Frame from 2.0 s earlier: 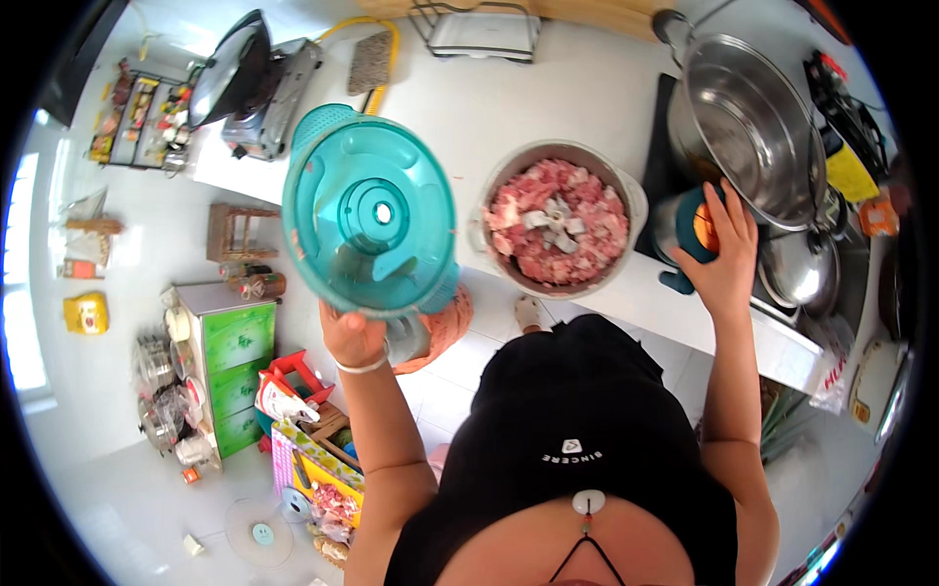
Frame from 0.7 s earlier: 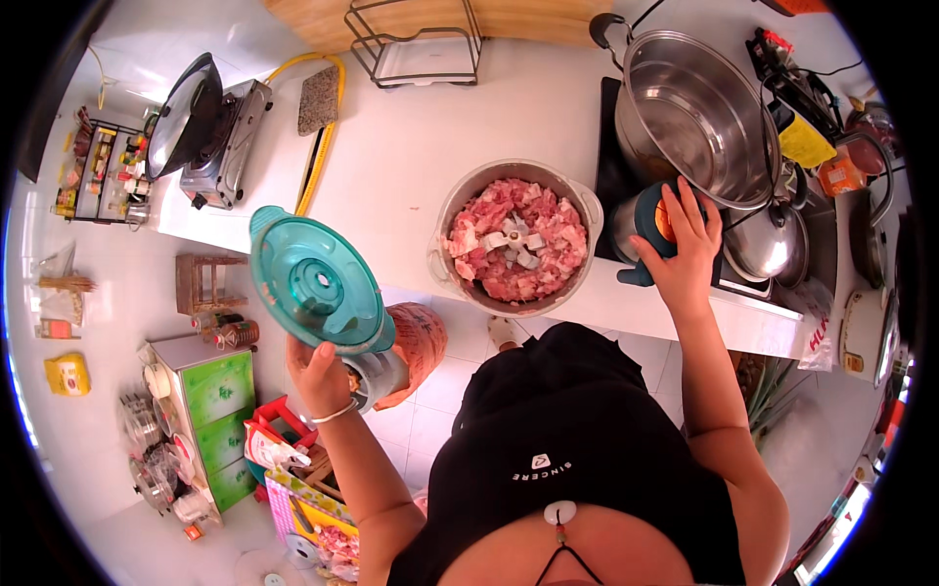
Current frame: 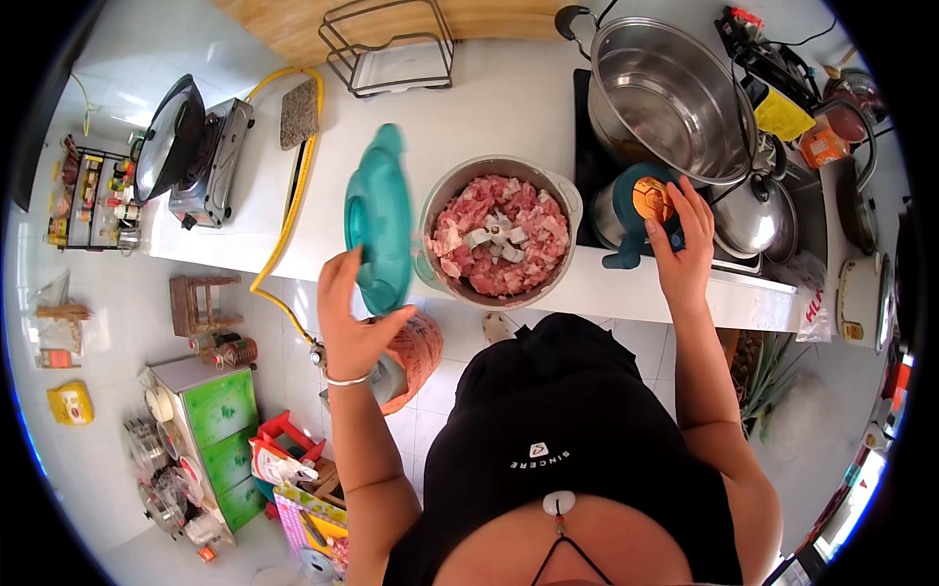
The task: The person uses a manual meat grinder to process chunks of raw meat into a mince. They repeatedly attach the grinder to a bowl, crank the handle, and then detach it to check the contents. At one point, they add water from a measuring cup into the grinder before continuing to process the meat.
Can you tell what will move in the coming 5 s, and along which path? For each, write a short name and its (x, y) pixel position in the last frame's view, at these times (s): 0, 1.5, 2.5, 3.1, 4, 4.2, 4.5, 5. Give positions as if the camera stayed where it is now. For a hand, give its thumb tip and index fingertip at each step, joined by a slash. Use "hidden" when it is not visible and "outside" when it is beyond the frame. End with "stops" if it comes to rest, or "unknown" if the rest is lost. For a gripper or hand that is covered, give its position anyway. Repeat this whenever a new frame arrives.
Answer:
teal plastic grinder lid: (379, 224) (317, 194) (349, 220) stops
translucent dark red water scoop: hidden hidden (868, 131) (851, 112) (879, 204) (863, 226) (840, 222) (837, 218)
metal faucet lever: hidden hidden (802, 142) (802, 142) (802, 142) (779, 134) (787, 137) (801, 142)
left hand: (411, 307)/(364, 248) (294, 265)/(293, 225) (301, 289)/(297, 280) (707, 205)/(699, 181) (800, 170)/(800, 149) (794, 150)/(785, 128) (805, 161)/(792, 137) (797, 159)/(787, 137)
right hand: (653, 221)/(672, 188) (678, 252)/(686, 227) (772, 260)/(778, 247) (856, 109)/(859, 116) (888, 206)/(884, 202) (867, 248)/(865, 241) (838, 247)/(837, 242) (835, 243)/(835, 237)

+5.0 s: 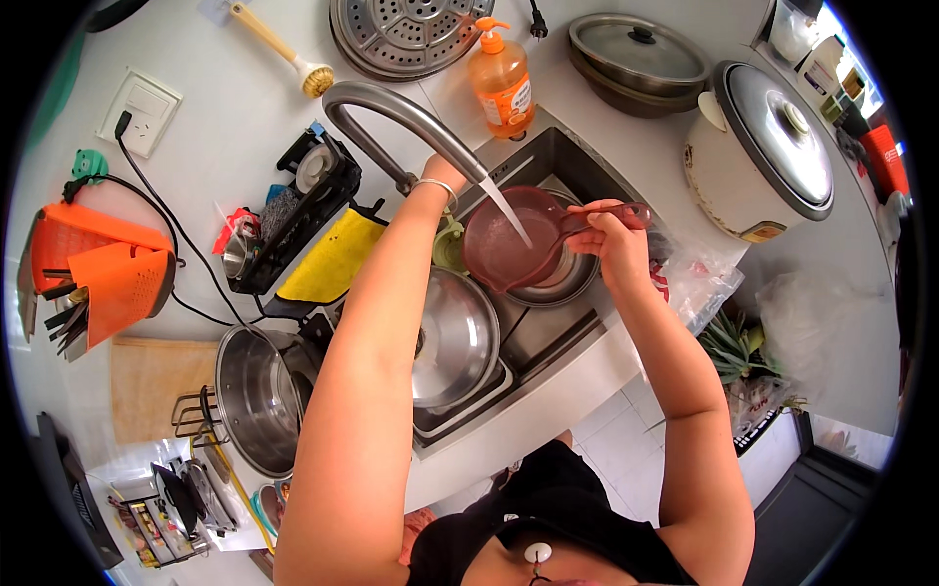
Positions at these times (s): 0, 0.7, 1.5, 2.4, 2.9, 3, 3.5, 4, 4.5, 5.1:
teal plastic grinder lid: (260, 510) (260, 510) (260, 510) (260, 510) (260, 510) (260, 510) (260, 510) (260, 510) (260, 510) (288, 502)
translucent dark red water scoop: (519, 237) (429, 347) (243, 545) (253, 561) (254, 576) (250, 570) (237, 554) (232, 498) (285, 441) (280, 437)
metal faucet lever: (416, 195) (382, 231) hidden hidden hidden hidden hidden hidden hidden hidden
left hand: (479, 167)/(457, 152) (495, 505)/(497, 484) outside/(377, 580) (381, 582)/(374, 573) (388, 581)/(381, 573) (388, 581)/(380, 572) (393, 582)/(385, 573) (391, 571)/(384, 563) (386, 558)/(377, 552) (264, 505)/(262, 506)
right hand: (595, 215)/(589, 208) (606, 264)/(583, 240) (246, 538)/(235, 532) (267, 551)/(251, 543) (261, 568)/(247, 562) (256, 565)/(243, 559) (244, 547)/(229, 541) (256, 490)/(248, 476) (289, 408)/(291, 401) (413, 446)/(412, 430)

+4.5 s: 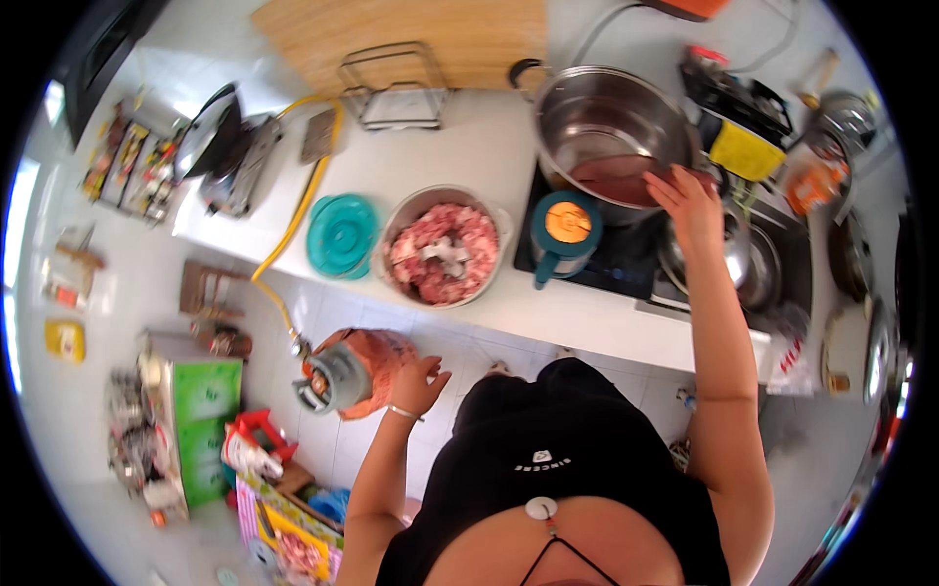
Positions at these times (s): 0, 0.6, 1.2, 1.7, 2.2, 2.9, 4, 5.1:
teal plastic grinder lid: (342, 236) (355, 234) (308, 229) (350, 193) (426, 249) (424, 242) (409, 253) (370, 264)
teal and steel grinder motor with orange button: (565, 230) (565, 230) (565, 230) (565, 230) (565, 230) (577, 226) (435, 206) (439, 215)
left hand: (448, 375)/(439, 361) (321, 215)/(311, 215) (266, 202)/(265, 196) (264, 171)/(267, 157) (354, 268)/(365, 259) (411, 278)/(388, 233) (449, 290)/(391, 206) (442, 274)/(398, 179)
right hand: (681, 170)/(674, 168) (694, 288)/(683, 279) (502, 285)/(492, 281) (472, 205)/(457, 221) (500, 217)/(503, 211) (518, 226)/(530, 185) (446, 242)/(406, 155) (424, 199)/(426, 173)

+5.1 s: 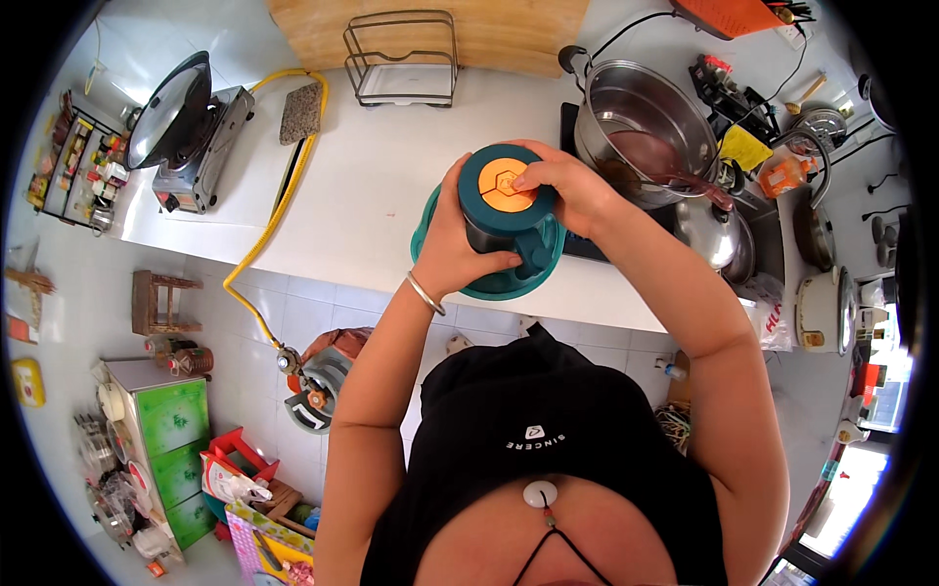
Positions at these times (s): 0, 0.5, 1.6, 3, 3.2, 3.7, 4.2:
right hand: (514, 179)/(495, 150) (502, 186)/(491, 156) (490, 164)/(489, 155) (489, 165)/(490, 155) (489, 165)/(490, 155) (491, 161)/(490, 157) (497, 167)/(489, 155)

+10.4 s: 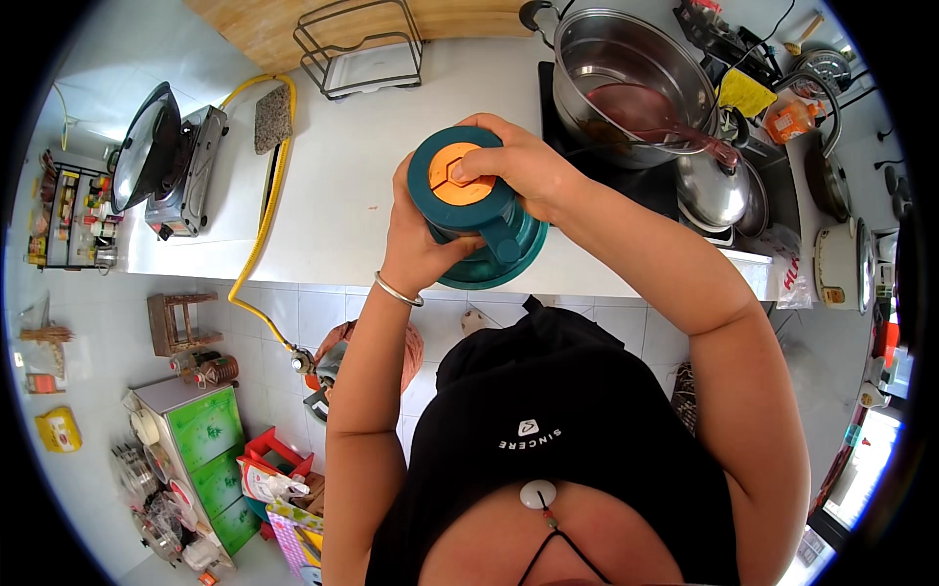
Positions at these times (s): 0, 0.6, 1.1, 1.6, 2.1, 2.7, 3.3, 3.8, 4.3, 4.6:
teal plastic grinder lid: (477, 258) (477, 258) (477, 258) (477, 258) (477, 258) (474, 213) (378, 165) (302, 219) (312, 225) (317, 222)
teal and steel grinder motor with orange button: (462, 186) (463, 186) (461, 187) (460, 187) (449, 183) (621, 95) (685, 196) (667, 202) (652, 199) (649, 199)
right hand: (453, 171)/(450, 140) (453, 169)/(450, 141) (453, 169)/(450, 142) (454, 166)/(450, 141) (459, 234)/(436, 119) (619, 143)/(655, 1) (727, 233)/(743, 141) (694, 235)/(720, 149) (675, 234)/(701, 148) (671, 233)/(698, 149)

